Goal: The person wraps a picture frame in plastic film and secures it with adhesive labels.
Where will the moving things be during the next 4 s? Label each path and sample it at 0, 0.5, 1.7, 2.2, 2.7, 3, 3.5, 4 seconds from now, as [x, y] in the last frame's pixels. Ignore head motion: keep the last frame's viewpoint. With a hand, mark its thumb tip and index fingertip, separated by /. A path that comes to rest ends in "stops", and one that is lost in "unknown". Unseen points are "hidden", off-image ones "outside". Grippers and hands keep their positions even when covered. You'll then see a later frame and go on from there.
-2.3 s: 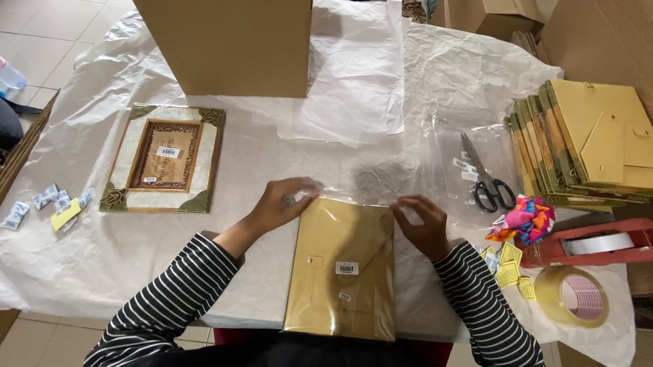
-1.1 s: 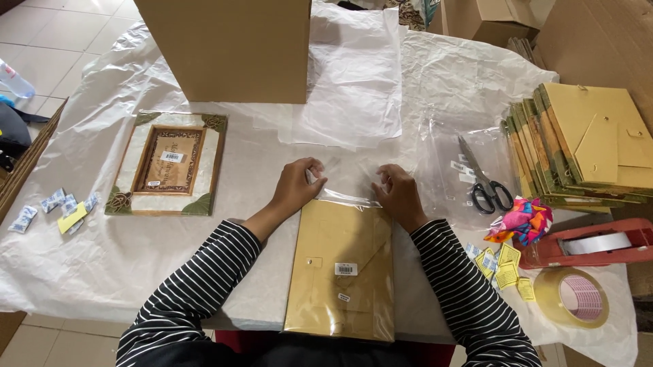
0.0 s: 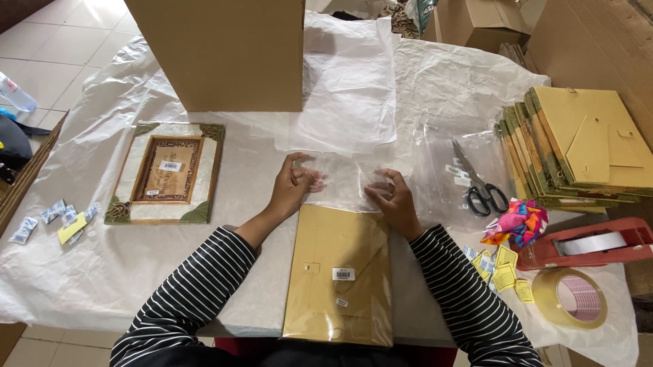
left hand: [313, 175]/[307, 155] [333, 195]/[314, 167] [323, 186]/[307, 165] [321, 189]/[318, 176] [309, 199]/[307, 193] [312, 199]/[309, 192] [317, 189]/[322, 180] [326, 198]/[332, 197]
right hand: [366, 190]/[380, 171] [381, 180]/[371, 170] [373, 188]/[391, 166] [370, 193]/[379, 183] [383, 206]/[384, 191] [383, 206]/[382, 193] [375, 201]/[368, 188] [368, 200]/[356, 193]

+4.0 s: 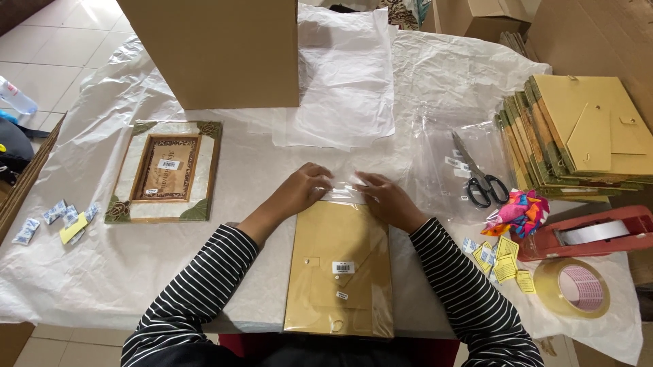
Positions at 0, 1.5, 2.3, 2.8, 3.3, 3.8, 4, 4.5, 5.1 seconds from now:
left hand: [323, 192]/[329, 191] [332, 203]/[333, 195] [336, 216]/[325, 222] [341, 218]/[333, 220] [342, 220]/[339, 220] [349, 240]/[339, 230] [330, 240]/[334, 233] [340, 237]/[339, 233] [340, 237]/[333, 238]
right hand: [365, 193]/[353, 187] [357, 206]/[357, 196] [357, 225]/[350, 215] [357, 225]/[350, 214] [356, 228]/[358, 232] [352, 229]/[356, 235] [352, 230]/[358, 236] [350, 242]/[348, 236] [350, 245]/[348, 243]

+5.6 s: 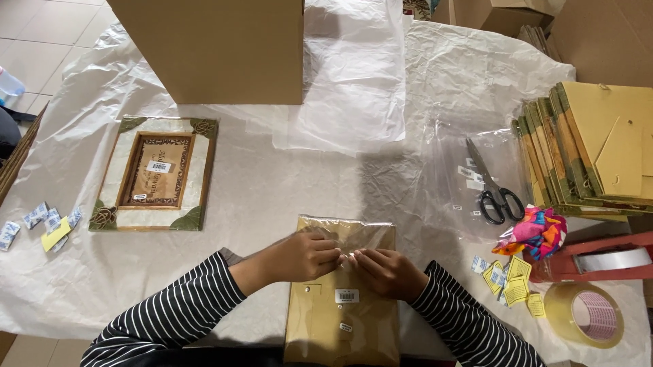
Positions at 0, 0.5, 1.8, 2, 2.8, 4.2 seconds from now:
picture frame in clear plastic sleeve: [345, 288] [344, 288] [346, 282] [352, 271] [357, 268] [357, 269]
left hand: [344, 259]/[330, 262] [340, 265]/[341, 268] [327, 262]/[359, 257] [329, 254]/[361, 254] [332, 246]/[367, 251] [335, 250]/[366, 251]
right hand: [353, 265]/[351, 263] [359, 281]/[352, 267] [586, 309]/[584, 300] [603, 286]/[600, 277] [590, 260]/[585, 258] [577, 255]/[553, 257]

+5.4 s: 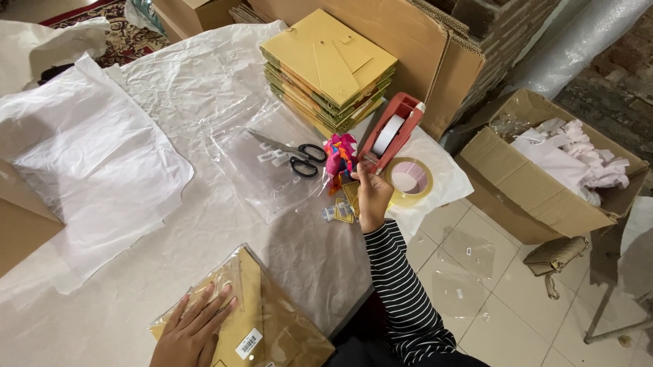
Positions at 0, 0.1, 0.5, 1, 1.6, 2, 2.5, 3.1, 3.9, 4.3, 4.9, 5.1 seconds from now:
picture frame in clear plastic sleeve: [243, 323] [244, 323] [242, 325] [241, 327] [243, 329] [242, 329] [242, 329] [242, 329] [242, 326] [243, 328] [246, 355] [235, 366]
left hand: [214, 327]/[235, 301] [214, 327]/[236, 301] [216, 328]/[233, 302] [215, 328]/[234, 303] [215, 331]/[236, 304] [215, 331]/[235, 304] [216, 331]/[236, 304] [215, 331]/[236, 304] [216, 328]/[236, 303] [214, 329]/[236, 303] [218, 338]/[235, 319] [215, 343]/[226, 323]
right hand: [360, 166]/[353, 174] [359, 168]/[353, 174] [359, 176]/[354, 176] [362, 199]/[352, 202] [366, 161]/[366, 169] [367, 159]/[364, 169] [366, 161]/[362, 165] [364, 162]/[363, 168] [366, 163]/[365, 169] [366, 167]/[364, 170] [264, 238]/[257, 232] [228, 326]/[216, 330]

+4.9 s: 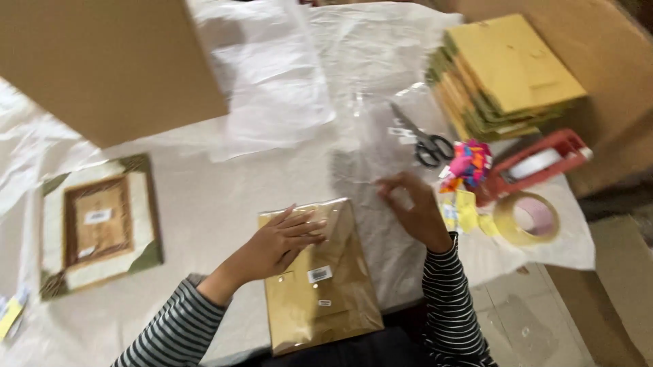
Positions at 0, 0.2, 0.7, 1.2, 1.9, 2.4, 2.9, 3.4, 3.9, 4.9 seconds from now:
picture frame in clear plastic sleeve: [317, 273] [310, 275] [305, 269] [307, 265] stops
left hand: [303, 248]/[320, 241] [300, 250]/[312, 241] [296, 245]/[309, 237] [294, 243]/[312, 237] [295, 242]/[306, 237] [298, 242]/[303, 240] [296, 243]/[302, 242] [296, 243]/[302, 242] [296, 244]/[300, 245] [300, 249]/[309, 241]
right hand: [379, 191]/[376, 182] [324, 241]/[314, 239] [315, 255]/[301, 252] [319, 244]/[314, 241] [315, 245]/[301, 232] [311, 243]/[300, 234] [317, 247]/[295, 226] [312, 248]/[306, 242] [310, 243]/[300, 237] [310, 249]/[325, 229]

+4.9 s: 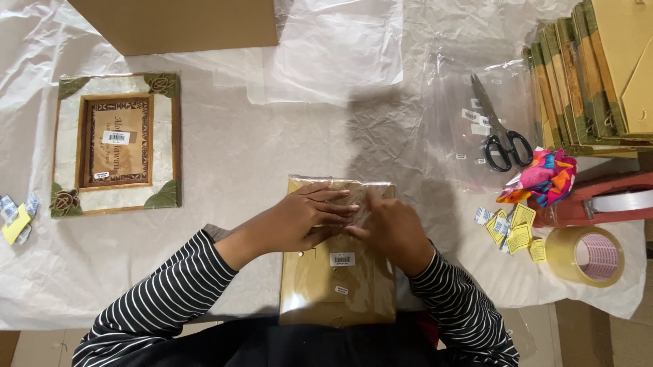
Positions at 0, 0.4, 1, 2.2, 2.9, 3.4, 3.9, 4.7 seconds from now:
picture frame in clear plastic sleeve: [340, 251] [339, 251] [340, 253] [341, 254] [341, 259] [338, 255] [351, 253] [374, 265]
left hand: [336, 234]/[347, 227] [336, 234]/[348, 226] [334, 232]/[350, 224] [332, 241]/[349, 187] [337, 259]/[330, 251] [316, 193]/[314, 156] [304, 195]/[306, 177] [369, 350]/[342, 294]
right hand: [345, 233]/[366, 215] [360, 235]/[379, 213] [359, 230]/[375, 207] [364, 246]/[375, 189] [370, 220]/[382, 184] [380, 204]/[385, 169] [417, 177]/[444, 158] [395, 337]/[372, 270]

